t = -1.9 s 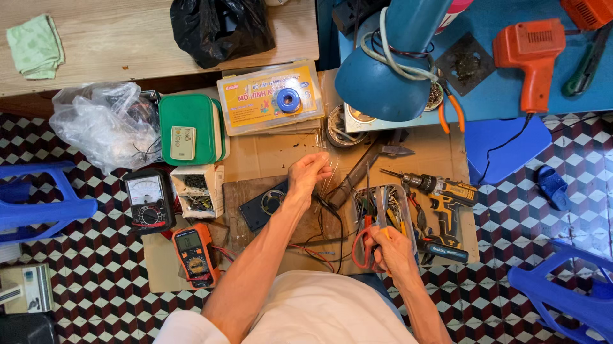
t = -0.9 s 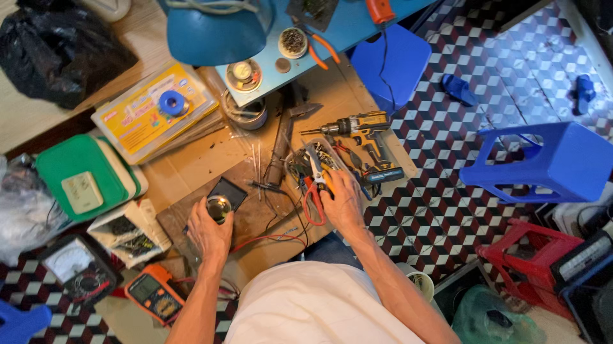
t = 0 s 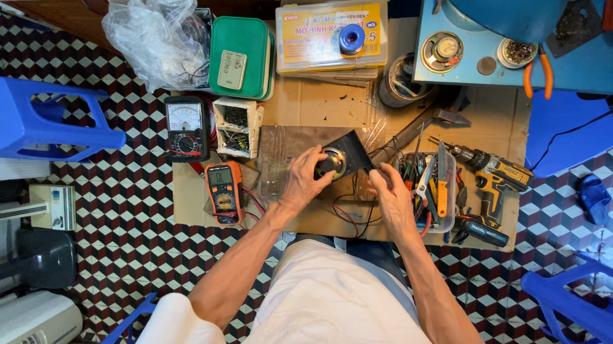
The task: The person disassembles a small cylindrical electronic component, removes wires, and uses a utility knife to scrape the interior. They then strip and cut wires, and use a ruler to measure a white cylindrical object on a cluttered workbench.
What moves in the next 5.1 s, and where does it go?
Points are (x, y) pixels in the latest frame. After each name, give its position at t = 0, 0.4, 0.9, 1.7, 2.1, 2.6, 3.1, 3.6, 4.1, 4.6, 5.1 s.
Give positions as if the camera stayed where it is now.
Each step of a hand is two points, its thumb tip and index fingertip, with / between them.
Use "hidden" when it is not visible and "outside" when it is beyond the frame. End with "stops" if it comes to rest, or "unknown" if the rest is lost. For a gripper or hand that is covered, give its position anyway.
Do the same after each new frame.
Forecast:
small round speaker with dark magnet: (331, 162) (333, 158) (339, 146) (433, 128) (434, 117) (438, 99) (425, 95) (420, 112) (417, 115) (409, 129) (410, 133)
black plastic plate with round hole: (346, 155) (349, 183) (309, 152) stops
left hand: (330, 174)/(321, 154) (333, 168)/(323, 154) (321, 144)/(347, 144) (404, 124)/(419, 123) (412, 116)/(423, 111) (420, 111)/(415, 91) (428, 111)/(412, 86) (430, 130)/(429, 94) (429, 147)/(396, 85) (423, 153)/(406, 101) (428, 162)/(414, 100)
right hand: (373, 175)/(377, 166) (380, 166)/(376, 168) (368, 164)/(372, 157) (412, 160)/(451, 94) (428, 154)/(458, 91) (454, 117)/(449, 76) (443, 113)/(447, 83) (425, 123)/(432, 102) (430, 124)/(425, 107) (428, 137)/(417, 123) (426, 131)/(417, 123)

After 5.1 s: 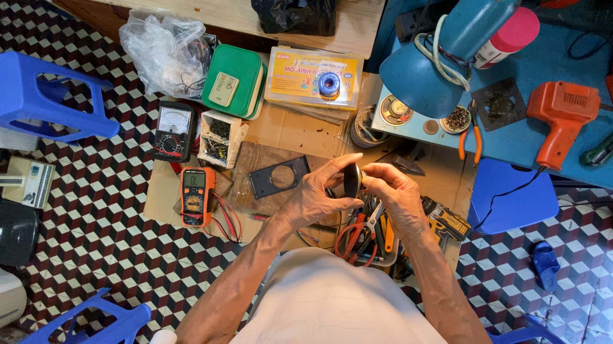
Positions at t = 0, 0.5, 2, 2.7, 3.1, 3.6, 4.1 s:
small round speaker with dark magnet: (352, 180) (353, 174) (359, 181) (357, 181) (350, 178) (313, 167) (330, 165)
small round brass-colored speaker: (396, 110) (396, 110) (396, 110) (396, 110) (396, 110) (390, 106) (335, 158)
left hand: (360, 207)/(358, 153) (350, 183)/(350, 154) (357, 179)/(350, 168) (355, 182)/(347, 169) (344, 172)/(344, 164) (296, 158)/(317, 162) (315, 159)/(329, 156)
right hand: (368, 180)/(364, 173) (364, 186)/(363, 169) (373, 183)/(359, 177) (372, 184)/(357, 177) (363, 178)/(357, 172) (390, 110)/(404, 91) (338, 169)/(345, 148)

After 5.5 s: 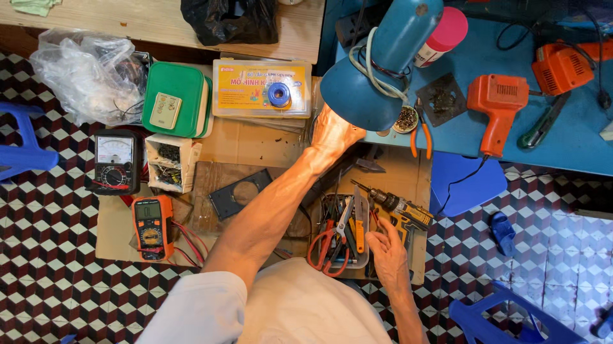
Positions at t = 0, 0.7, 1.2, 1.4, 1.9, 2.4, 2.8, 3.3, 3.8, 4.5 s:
black plastic plate with round hole: (240, 194) (240, 194) (260, 194) (253, 193) (276, 159) (301, 216) (297, 219) (291, 228) (251, 245) (245, 221)
black plastic bag: (230, 21) (230, 21) (230, 21) (230, 21) (230, 21) outside (182, 11) (199, 179) (217, 195) (215, 194)
left hand: (370, 123)/(367, 93) (347, 146)/(324, 119) (252, 216)/(233, 183) (256, 218)/(232, 199) (188, 95)/(172, 81) outside outside (197, 178)/(198, 188) (202, 230)/(202, 241) (215, 243)/(209, 242)
right hand: (370, 236)/(381, 221) (361, 239)/(370, 221) (343, 249)/(344, 235) (303, 244)/(306, 235) (286, 166)/(286, 162) (306, 213)/(310, 210) (304, 232)/(301, 233) (301, 237)/(299, 234) (245, 211)/(247, 211) (246, 194)/(262, 195)

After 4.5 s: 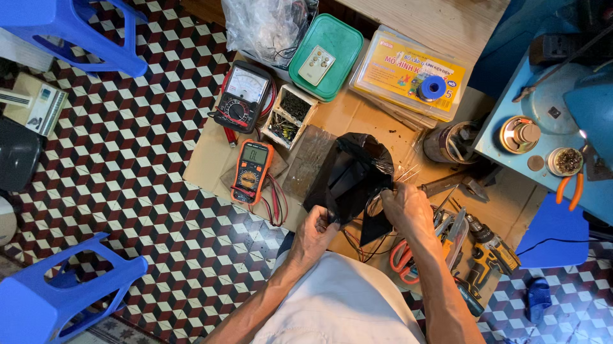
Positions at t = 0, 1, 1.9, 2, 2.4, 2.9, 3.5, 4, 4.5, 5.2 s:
black plastic bag: (351, 179) (345, 193) (358, 196) (368, 203) (394, 108) outside outside stops
small brown disc: (535, 163) (535, 163) (535, 163) (535, 163) (535, 163) hidden hidden hidden (489, 187) (336, 176)
left hand: (335, 225)/(329, 221) (350, 247)/(349, 247) (342, 200)/(350, 201) (350, 191)/(354, 190) (401, 94)/(391, 81) outside (441, 124)/(437, 126) (467, 211)/(460, 191) (486, 201)/(478, 191) (340, 180)/(332, 172)
right hand: (385, 190)/(392, 194) (361, 206)/(379, 189) (381, 198)/(383, 193) (375, 207)/(380, 202) (405, 189)/(430, 145) (406, 243)/(425, 230) (429, 230)/(435, 220) (562, 170)/(569, 159) (523, 194)/(507, 196) (534, 130)/(547, 119)

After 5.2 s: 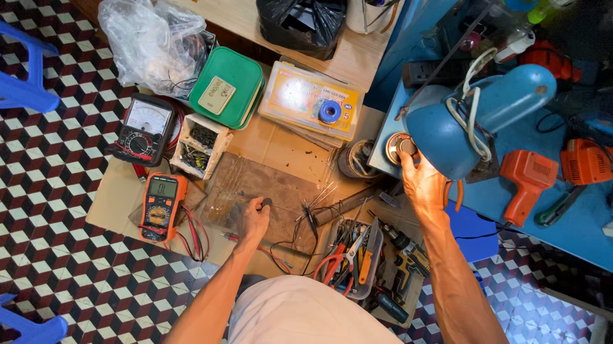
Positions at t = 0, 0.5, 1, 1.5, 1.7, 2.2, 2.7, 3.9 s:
small round brass-colored speaker: (400, 148) (398, 149) (367, 183) (353, 224) (354, 228) (357, 234) (363, 241) (366, 238)
left hand: (268, 207)/(261, 199) (264, 209)/(256, 199) (307, 197)/(301, 182) (348, 225)/(356, 203) (352, 230)/(358, 208) (358, 236)/(356, 212) (360, 234)/(362, 220) (372, 248)/(367, 218)
right hand: (401, 151)/(411, 141) (399, 155)/(412, 157) (373, 195)/(381, 178) (366, 237)/(364, 220) (369, 242)/(365, 225) (372, 243)/(371, 231) (379, 242)/(377, 235) (385, 243)/(376, 236)

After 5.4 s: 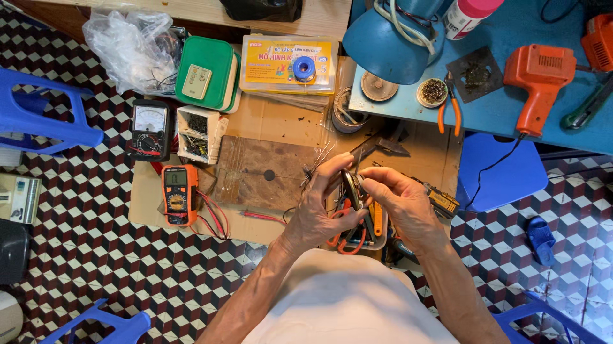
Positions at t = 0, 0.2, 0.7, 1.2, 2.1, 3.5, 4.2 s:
small round brass-colored speaker: (353, 189) (350, 189) (350, 191) (354, 193) (353, 192) (344, 161) (345, 158)
left hand: (363, 216)/(348, 159) (329, 179)/(349, 165) (333, 178)/(352, 171) (336, 176)/(359, 175) (352, 192)/(354, 170) (348, 161)/(343, 135) (354, 170)/(343, 137)
right hand: (369, 185)/(360, 176) (367, 197)/(361, 180) (375, 187)/(366, 178) (367, 189)/(362, 183) (369, 189)/(365, 186) (360, 154)/(359, 154) (362, 151)/(360, 155)

